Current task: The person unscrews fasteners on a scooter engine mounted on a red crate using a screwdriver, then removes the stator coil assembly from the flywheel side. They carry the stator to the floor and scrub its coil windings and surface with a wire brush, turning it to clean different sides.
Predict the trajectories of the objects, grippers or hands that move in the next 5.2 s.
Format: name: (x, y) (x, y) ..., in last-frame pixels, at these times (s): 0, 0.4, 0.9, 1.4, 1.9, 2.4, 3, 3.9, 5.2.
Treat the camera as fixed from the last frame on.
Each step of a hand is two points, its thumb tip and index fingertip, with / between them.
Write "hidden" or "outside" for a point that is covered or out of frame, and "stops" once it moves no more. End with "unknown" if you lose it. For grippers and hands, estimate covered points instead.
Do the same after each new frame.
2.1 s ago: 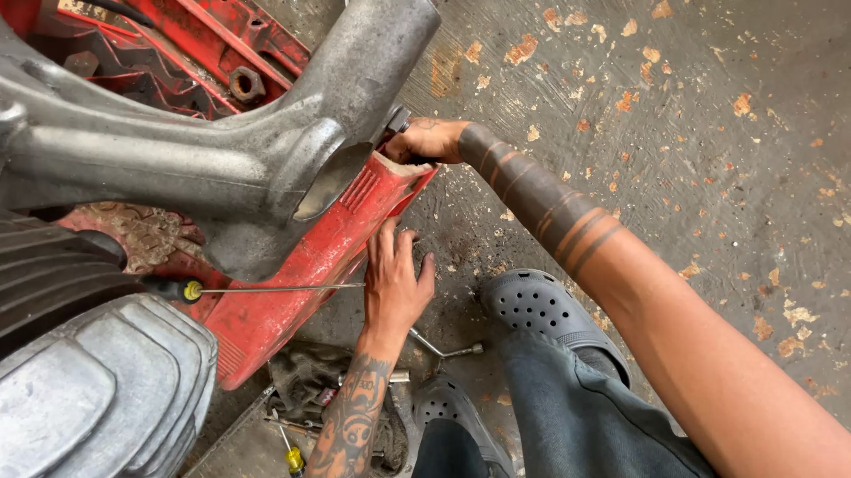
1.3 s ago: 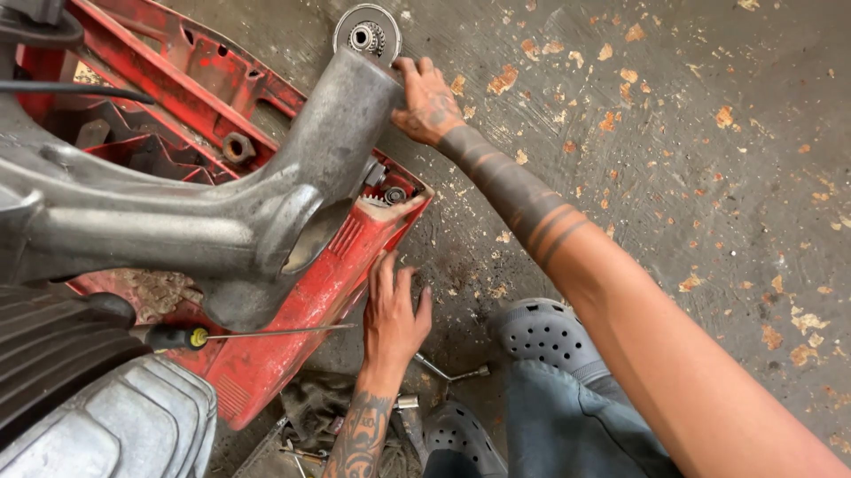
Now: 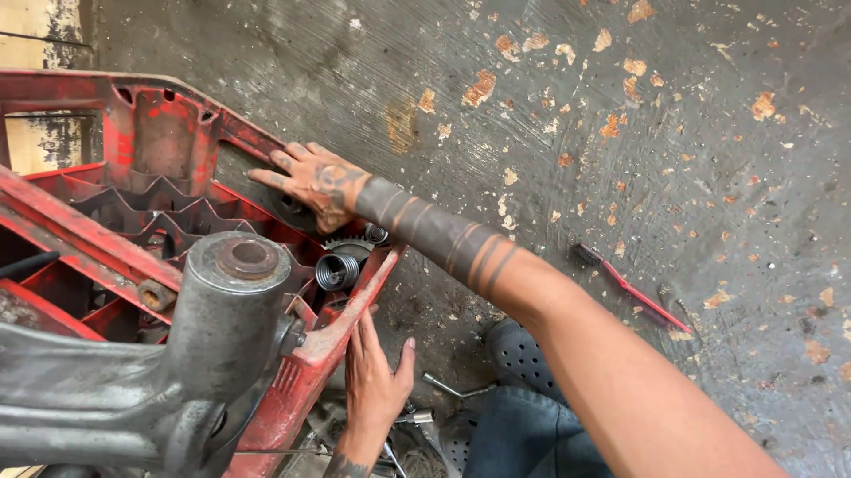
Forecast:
red plastic crate: (186, 259) (183, 260) (211, 274) (193, 349) (108, 423) (180, 414) (223, 361) (167, 426) (131, 426)
scooter engine with finned cylinder: (120, 385) (120, 385) (50, 389) outside outside outside outside outside outside
black screwdriver with yellow collar: (273, 451) (273, 451) (203, 423) outside hidden hidden (151, 433) outside (130, 454)
left hand: (410, 343)/(366, 305) (412, 341)/(362, 306) (438, 349)/(395, 307) (391, 442)/(392, 403) outside/(127, 452) (223, 401)/(207, 380) (209, 427)/(216, 387) outside/(235, 432) (33, 311)/(44, 300)
right hand: (326, 216)/(251, 167) (306, 200)/(253, 166) (326, 221)/(315, 153) (371, 275)/(365, 258) (299, 336)/(293, 281) (318, 246)/(329, 200) (395, 148)/(394, 125) outside (298, 383)/(263, 402)

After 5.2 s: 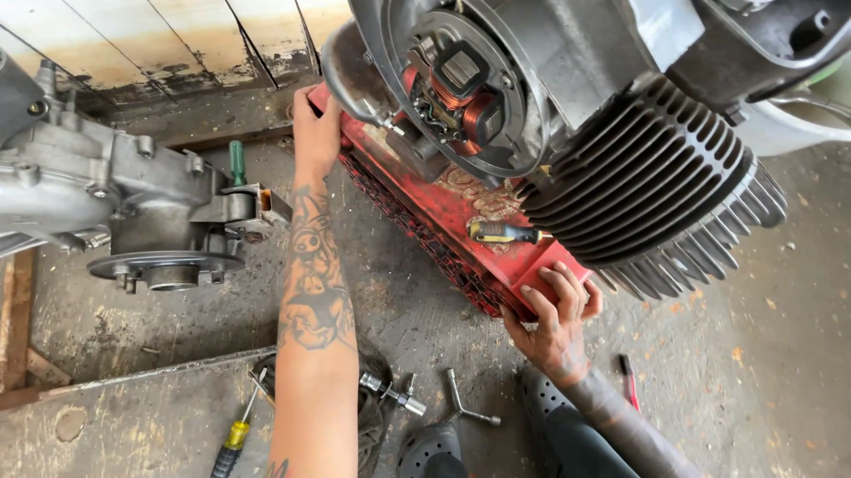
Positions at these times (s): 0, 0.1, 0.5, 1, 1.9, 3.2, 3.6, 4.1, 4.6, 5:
red plastic crate: (445, 219) (447, 220) (460, 241) (481, 264) (492, 271) (512, 292) stops
scooter engine with finned cylinder: (572, 106) (571, 107) (572, 105) (551, 109) (540, 103) (588, 135) stops
black screwdriver with yellow collar: (512, 232) (514, 233) (537, 239) (571, 244) (582, 241) (618, 264) stops
left hand: (340, 91)/(328, 90) (340, 93)/(327, 94) (328, 133)/(308, 135) (335, 216)/(313, 223) (352, 233)/(336, 231) outside/(286, 411) unknown
right hand: (505, 302)/(526, 287) (509, 303)/(528, 286) (548, 302)/(568, 278) (599, 295)/(629, 263) (618, 293)/(651, 249) (705, 321)/(695, 253) outside (656, 223)/(668, 100) (680, 199)/(684, 132) (656, 178)/(680, 125)

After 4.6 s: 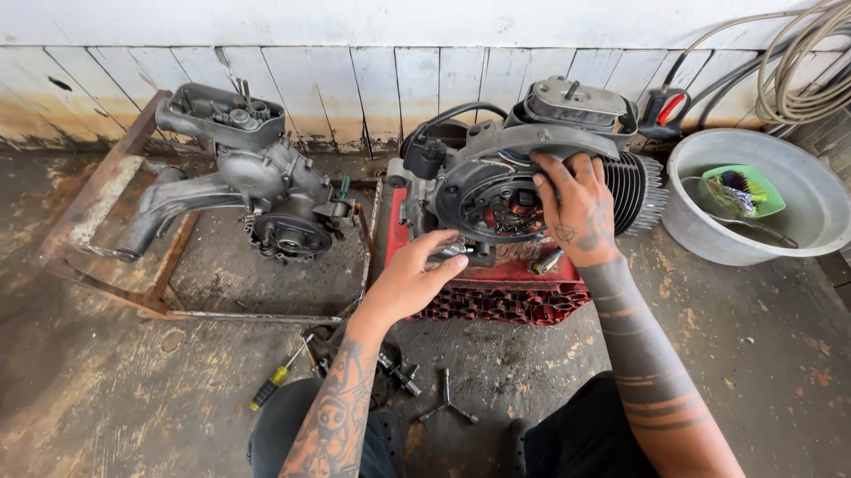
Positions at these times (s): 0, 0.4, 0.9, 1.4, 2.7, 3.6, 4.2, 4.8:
left hand: (464, 259)/(454, 236) (457, 264)/(448, 240) (452, 264)/(442, 240) (440, 268)/(432, 243) (422, 272)/(419, 247) (370, 301)/(366, 274) (322, 306)/(312, 287) (309, 375)/(299, 376)
right hand: (538, 179)/(535, 155) (528, 169)/(536, 155) (532, 167)/(544, 160) (543, 166)/(551, 160) (625, 180)/(632, 170) (565, 275)/(564, 252) (439, 357)/(433, 345) (446, 380)/(443, 369)

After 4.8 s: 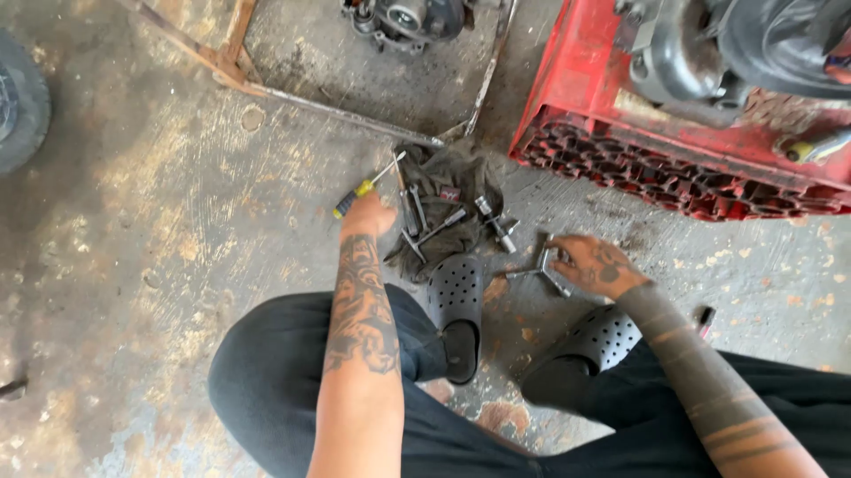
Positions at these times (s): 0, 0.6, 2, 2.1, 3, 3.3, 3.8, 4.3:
long dark-handled screwdriver: (406, 202) (397, 194) (821, 194) (850, 200) outside outside outside outside
left hand: (391, 211)/(378, 206) (404, 213)/(393, 213) (710, 291)/(710, 254) (721, 291)/(721, 253) (741, 292)/(743, 255) (737, 294)/(740, 255) outside outside
right hand: (555, 263)/(552, 246) (565, 268)/(563, 253) outside/(845, 183) outside/(850, 180) outside outside outside outside

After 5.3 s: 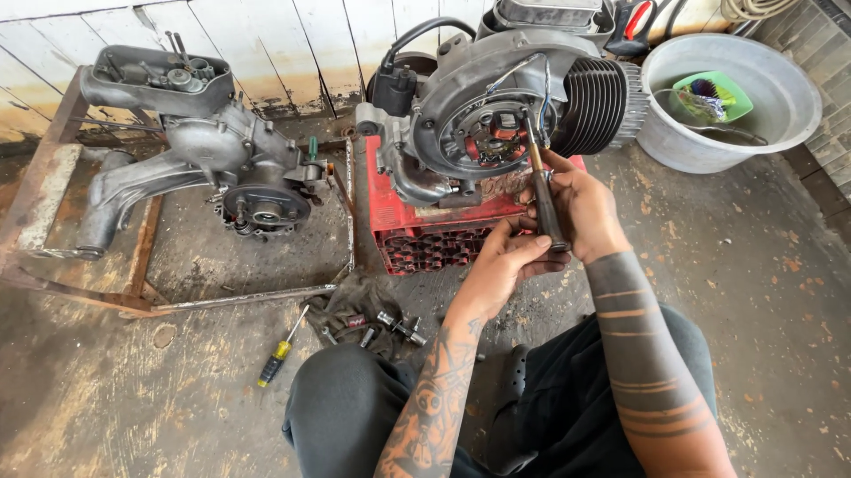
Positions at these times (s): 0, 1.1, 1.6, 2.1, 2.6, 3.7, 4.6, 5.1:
long dark-handled screwdriver: (543, 189) (535, 197) (526, 197) (530, 197) stops
right hand: (559, 175)/(543, 151) (544, 172)/(513, 175) (538, 182)/(517, 172) (543, 181)/(515, 167) (542, 182)/(517, 166) (539, 184)/(530, 168) (535, 188)/(524, 170) (549, 179)/(520, 171)

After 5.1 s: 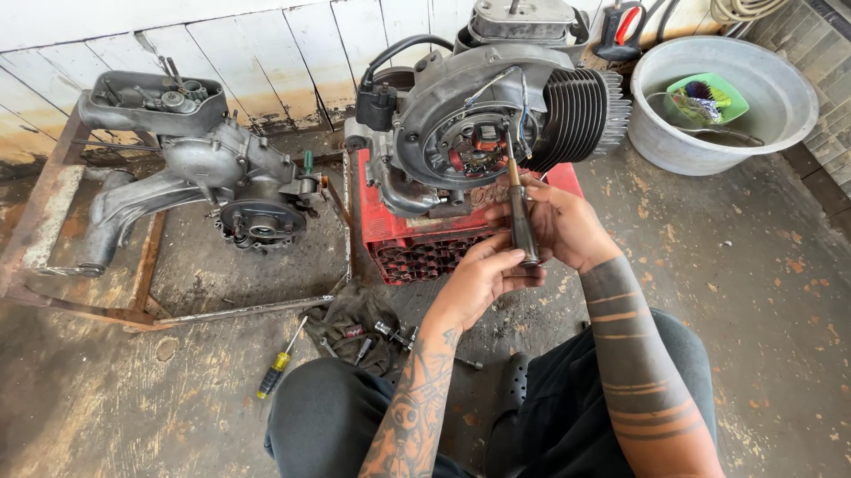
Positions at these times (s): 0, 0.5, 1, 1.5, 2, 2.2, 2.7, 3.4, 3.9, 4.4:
long dark-handled screwdriver: (519, 202) (515, 200) (511, 204) (511, 205) (498, 223) (465, 256) (328, 306) (363, 280) (424, 273) (458, 256)
left hand: (529, 250)/(536, 236) (518, 247)/(531, 227) (513, 245)/(524, 232) (512, 249)/(522, 234) (499, 282)/(506, 275) (441, 316)/(453, 291) (308, 346)/(323, 336) (353, 330)/(367, 310) (433, 341)/(418, 300) (425, 318)/(417, 300)
right hand: (532, 184)/(505, 176) (525, 192)/(511, 173) (514, 151)/(522, 142) (515, 132)/(521, 130) (521, 134)/(532, 127) (528, 159)/(531, 168) (456, 329)/(464, 336) (444, 289)/(446, 287) (410, 272)/(424, 253) (456, 249)/(462, 212)

